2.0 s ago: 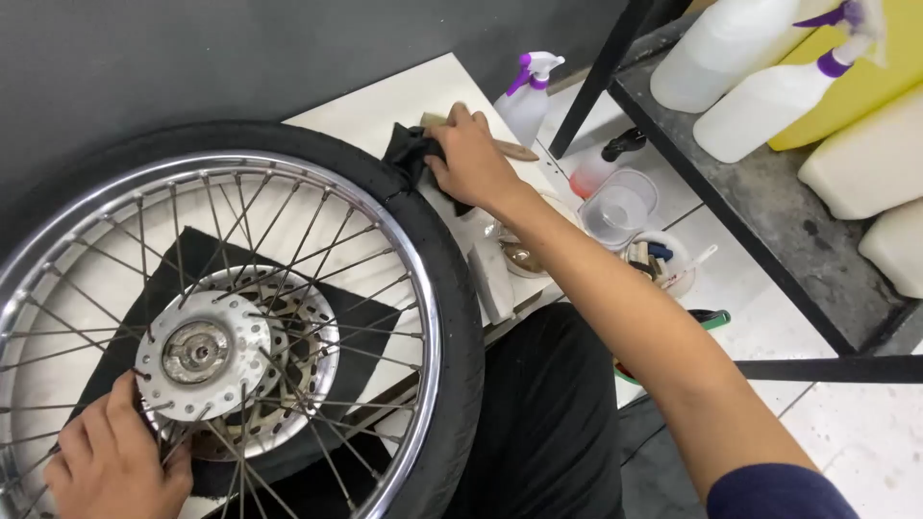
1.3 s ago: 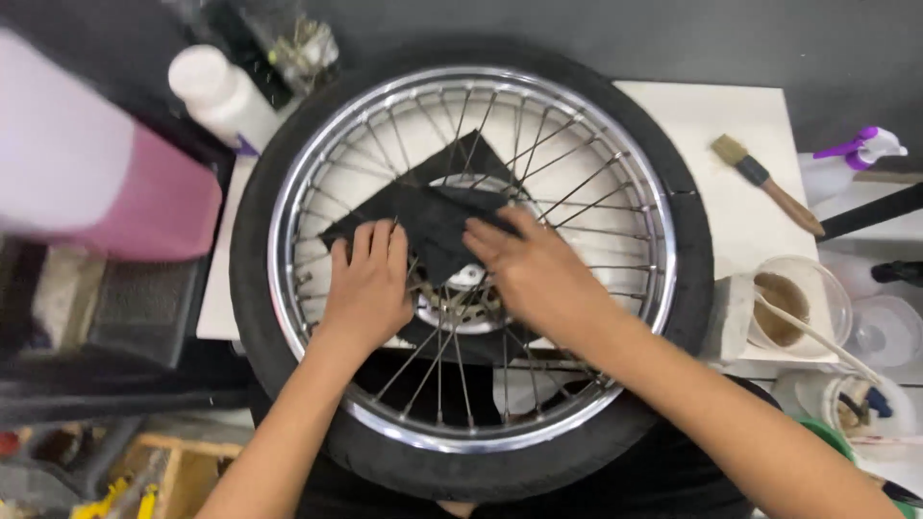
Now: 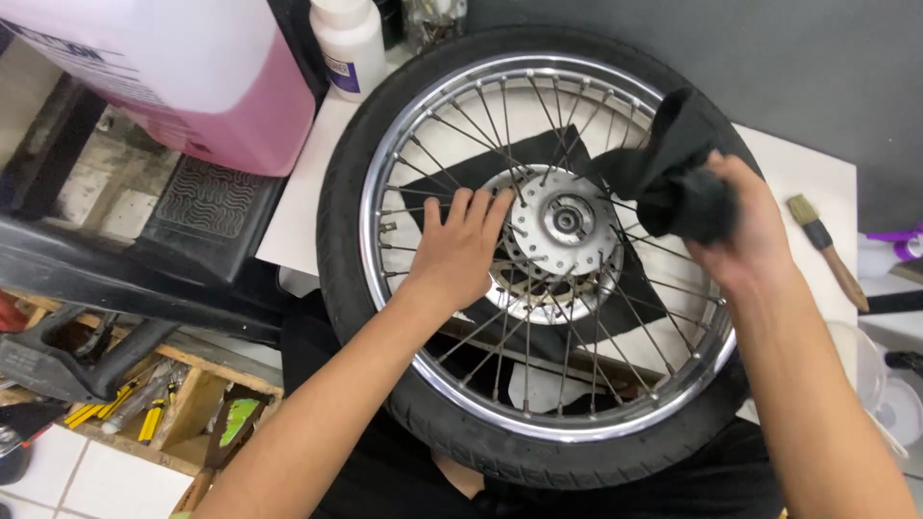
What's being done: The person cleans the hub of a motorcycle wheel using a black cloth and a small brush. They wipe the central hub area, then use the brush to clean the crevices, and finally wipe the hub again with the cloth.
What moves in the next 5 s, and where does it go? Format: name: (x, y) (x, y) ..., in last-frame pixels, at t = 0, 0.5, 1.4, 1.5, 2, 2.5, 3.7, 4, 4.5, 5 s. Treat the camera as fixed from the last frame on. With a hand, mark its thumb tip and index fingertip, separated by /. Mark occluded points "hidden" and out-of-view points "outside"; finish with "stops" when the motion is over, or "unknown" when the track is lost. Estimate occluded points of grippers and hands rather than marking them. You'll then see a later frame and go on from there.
black wiping cloth: (675, 173) (600, 197) (578, 203) (578, 204) (607, 193) (569, 197) (607, 222) (593, 203) (576, 194) (589, 207)
right hand: (705, 163)/(716, 169) (606, 241)/(576, 208) (593, 223)/(570, 214) (595, 214)/(568, 213) (611, 242)/(582, 224) (566, 256)/(550, 233) (631, 259)/(599, 240) (600, 264)/(578, 220) (592, 258)/(568, 219) (613, 265)/(584, 238)

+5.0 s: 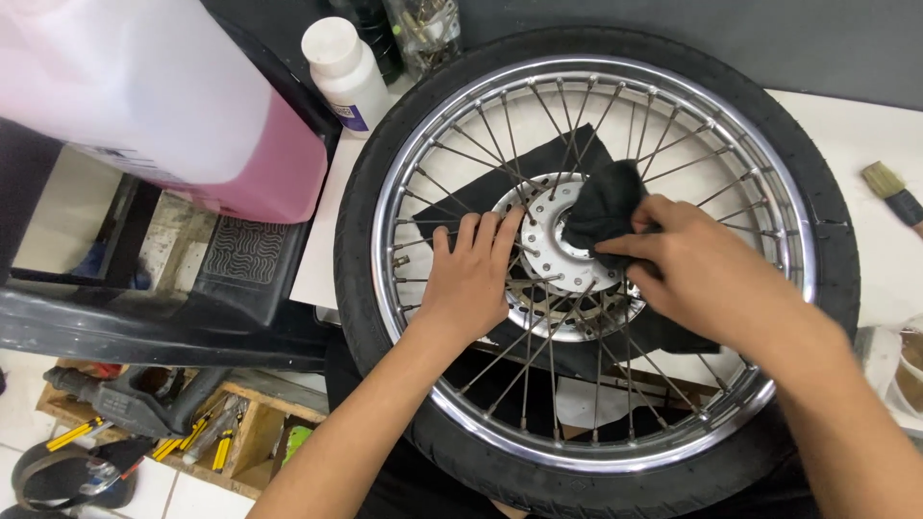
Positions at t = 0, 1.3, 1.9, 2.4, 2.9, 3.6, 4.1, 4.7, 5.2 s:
black wiping cloth: (609, 211) (684, 166) (580, 188) (580, 188) (844, 118) (888, 215) stops
left hand: (494, 288)/(515, 209) (485, 284)/(514, 209) (490, 284)/(518, 208) (492, 288)/(517, 210) (496, 285)/(512, 214) (489, 294)/(507, 215) (487, 292)/(507, 216) (488, 293)/(503, 212) (472, 285)/(488, 207)
right hand: (636, 275)/(602, 248) (702, 157)/(705, 153) (587, 245)/(568, 216) (605, 255)/(578, 234) (898, 124)/(891, 102) outside outside outside outside

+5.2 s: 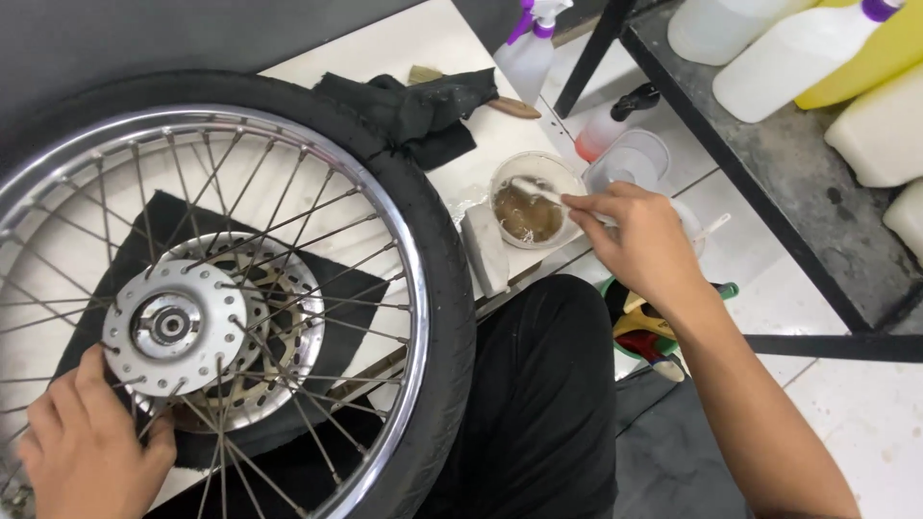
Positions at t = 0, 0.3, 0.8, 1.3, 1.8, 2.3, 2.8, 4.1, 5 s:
white toothbrush: (562, 200) (575, 216) (579, 216) (199, 327) (194, 328) (178, 343) (171, 349) (149, 364) (154, 346)
left hand: (166, 425)/(89, 355) (175, 421)/(95, 351) (173, 427)/(101, 355) (186, 416)/(105, 348) (157, 425)/(100, 350) (166, 424)/(99, 347) (160, 429)/(94, 349) (155, 432)/(96, 350) (188, 415)/(112, 345)
right hand: (570, 215)/(563, 199) (581, 231)/(576, 212) (587, 229)/(586, 218) (252, 352)/(202, 325) (242, 354)/(207, 348) (224, 381)/(183, 363) (217, 393)/(178, 375) (183, 407)/(166, 379) (195, 380)/(160, 350)

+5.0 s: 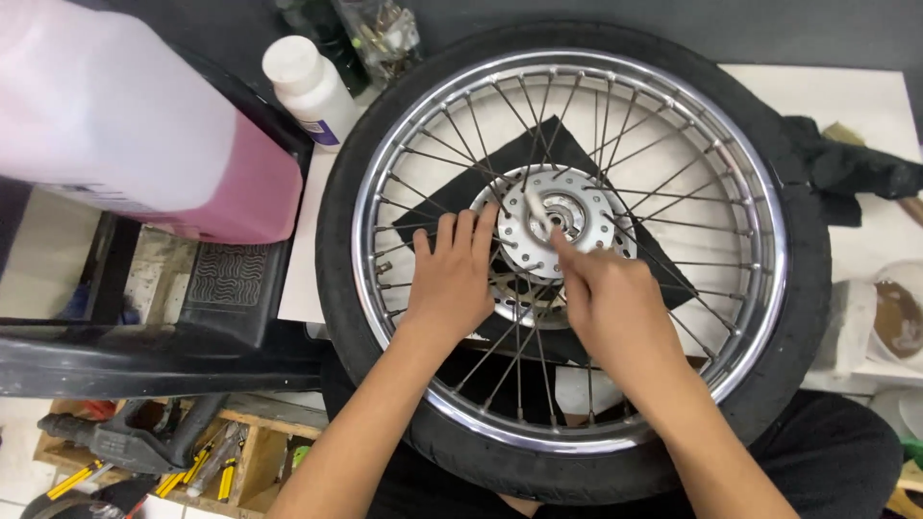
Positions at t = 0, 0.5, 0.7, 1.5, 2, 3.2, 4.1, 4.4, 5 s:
white toothbrush: (549, 226) (555, 237) (549, 247) (577, 239) (587, 250) (583, 245) (594, 214) (601, 219) (575, 226)
right hand: (568, 269)/(551, 232) (578, 274)/(553, 249) (579, 303)/(553, 254) (607, 286)/(587, 243) (610, 317)/(599, 260) (634, 341)/(597, 254) (625, 267)/(602, 257) (641, 260)/(612, 221) (613, 261)/(584, 230)

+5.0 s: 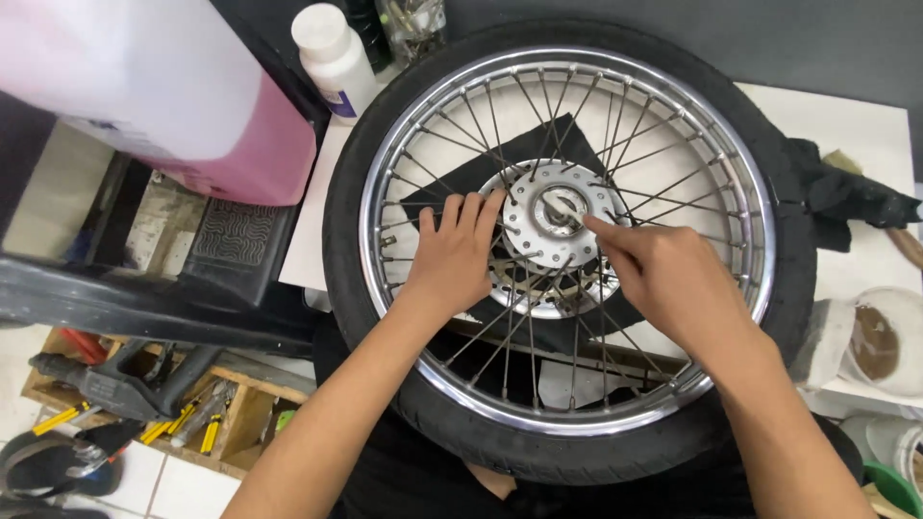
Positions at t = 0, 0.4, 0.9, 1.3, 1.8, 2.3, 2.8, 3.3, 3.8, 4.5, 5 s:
white toothbrush: (580, 218) (580, 237) (574, 219) (571, 235) (574, 227) (569, 225) (589, 227) (589, 241) (563, 240) (575, 219) (575, 216)
right hand: (613, 254)/(588, 222) (623, 282)/(594, 245) (598, 266)/(576, 252) (607, 285)/(576, 263) (598, 269)/(574, 251) (589, 265)/(572, 245) (625, 268)/(604, 235) (624, 285)/(602, 248) (584, 296)/(564, 266) (593, 256)/(578, 231) (588, 265)/(569, 235)

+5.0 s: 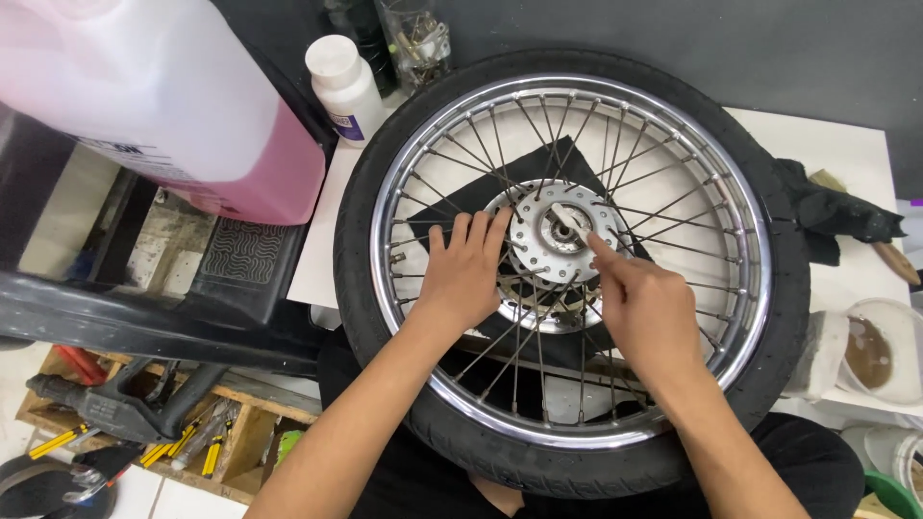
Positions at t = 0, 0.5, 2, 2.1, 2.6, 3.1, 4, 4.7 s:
white toothbrush: (583, 232) (581, 241) (580, 238) (597, 234) (599, 228) (604, 222) (601, 221) (605, 227)
left hand: (484, 280)/(506, 209) (485, 282)/(507, 209) (484, 280)/(505, 208) (485, 280)/(507, 211) (485, 283)/(505, 210) (481, 281)/(507, 208) (470, 266)/(517, 198) (466, 249)/(524, 195)
right hand: (596, 280)/(577, 251) (596, 283)/(576, 256) (601, 290)/(575, 257) (623, 277)/(598, 257) (652, 264)/(615, 226) (656, 249)/(625, 222) (641, 244)/(616, 220) (631, 264)/(614, 242)

